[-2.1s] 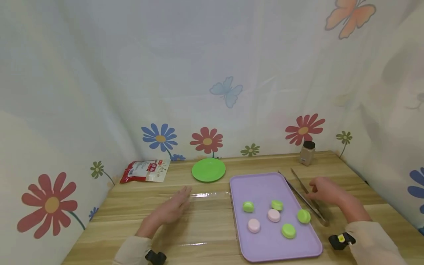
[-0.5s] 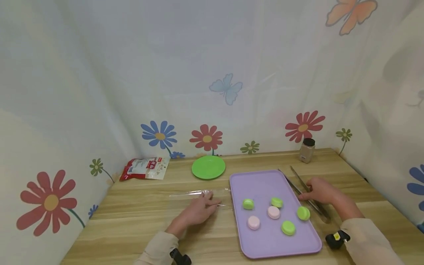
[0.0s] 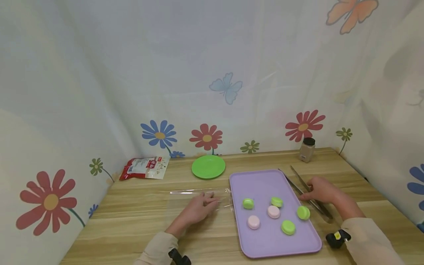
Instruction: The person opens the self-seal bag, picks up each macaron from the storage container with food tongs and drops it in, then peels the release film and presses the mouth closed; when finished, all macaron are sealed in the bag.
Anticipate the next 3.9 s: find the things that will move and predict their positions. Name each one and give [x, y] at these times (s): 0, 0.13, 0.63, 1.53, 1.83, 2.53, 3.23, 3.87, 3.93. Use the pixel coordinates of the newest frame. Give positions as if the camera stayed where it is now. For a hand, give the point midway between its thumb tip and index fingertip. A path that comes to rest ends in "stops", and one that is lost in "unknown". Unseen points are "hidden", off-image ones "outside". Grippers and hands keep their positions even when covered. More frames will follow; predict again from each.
metal food tongs: [307, 194] [307, 194] [310, 194] [316, 193] [319, 197] [314, 199] [287, 188] [251, 195] [248, 195]
green macaron: [277, 202] [277, 202] [277, 202] [277, 202] [277, 202] [275, 199] [250, 187] [219, 197] [216, 197]
left hand: [214, 199] [214, 198] [213, 195] [208, 188] stops
right hand: [298, 194] [298, 194] [301, 194] [315, 193] [317, 199] [314, 200] [287, 191] [251, 197] [248, 197]

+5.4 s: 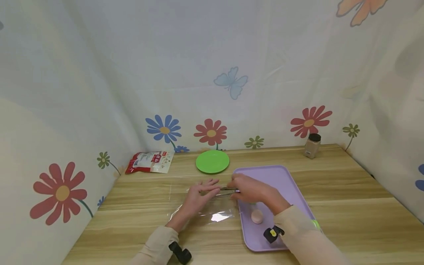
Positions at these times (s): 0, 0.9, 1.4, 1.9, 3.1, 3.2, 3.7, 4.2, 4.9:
metal food tongs: [227, 192] [258, 189] [287, 184] [326, 204] [339, 226] [337, 222] [315, 195] [298, 191] [253, 192]
green macaron: [315, 225] [315, 225] [315, 225] [315, 225] [312, 232] [309, 227] [281, 193] [264, 191] [223, 195]
right hand: [226, 193] [259, 189] [288, 184] [330, 200] [348, 220] [345, 217] [320, 195] [300, 192] [254, 192]

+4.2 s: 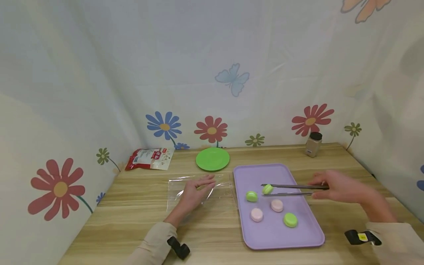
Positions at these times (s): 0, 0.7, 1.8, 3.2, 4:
metal food tongs: [299, 190] [253, 191] [220, 192] [217, 192] [209, 203]
green macaron: [268, 189] [225, 192] hidden hidden [181, 214]
right hand: [301, 190] [255, 190] [223, 194] [220, 193] [214, 200]

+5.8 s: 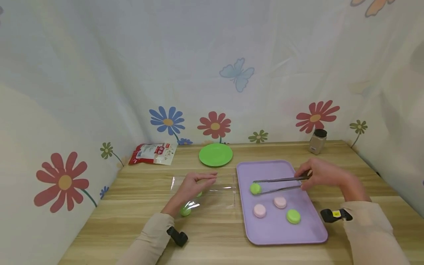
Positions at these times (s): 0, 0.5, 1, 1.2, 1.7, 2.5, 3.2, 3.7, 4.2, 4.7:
metal food tongs: [284, 184] [285, 186] [270, 184] [256, 187] [231, 191] [222, 191] [251, 189] [275, 183] [300, 187] [306, 195]
green macaron: [255, 189] [255, 192] [240, 189] [225, 193] [203, 198] [198, 200] [195, 201] stops
right hand: [290, 182] [291, 183] [278, 182] [263, 185] [239, 189] [229, 190] [259, 191] [284, 185] [306, 187] [313, 194]

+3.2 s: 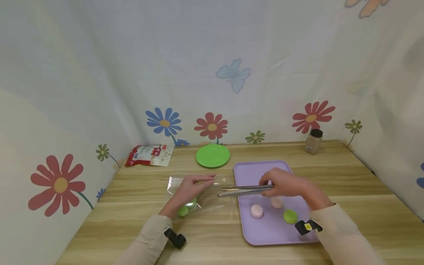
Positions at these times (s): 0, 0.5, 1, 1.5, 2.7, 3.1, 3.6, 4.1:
metal food tongs: [248, 190] [272, 183] [297, 187] [303, 195] [285, 181] [264, 183] [244, 187] [227, 183]
pink macaron: [277, 202] [277, 202] [277, 202] [276, 201] [257, 182] [235, 184] [216, 188] hidden
right hand: [256, 191] [281, 185] [302, 187] [309, 193] [291, 182] [269, 184] [247, 188] [235, 186]

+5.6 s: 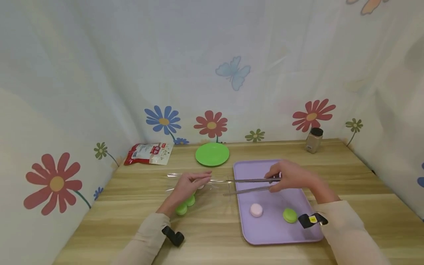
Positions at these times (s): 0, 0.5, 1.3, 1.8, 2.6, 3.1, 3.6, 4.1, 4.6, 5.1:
metal food tongs: [253, 185] [280, 200] [275, 182] [260, 182] [230, 194] [228, 197] [229, 198] [244, 195] [284, 200] [312, 206]
pink macaron: [256, 210] [256, 209] [246, 186] [231, 185] [204, 201] [200, 206] stops
right hand: [262, 185] [288, 194] [282, 181] [266, 181] [237, 191] [234, 195] [236, 195] [252, 192] [294, 196] [323, 199]

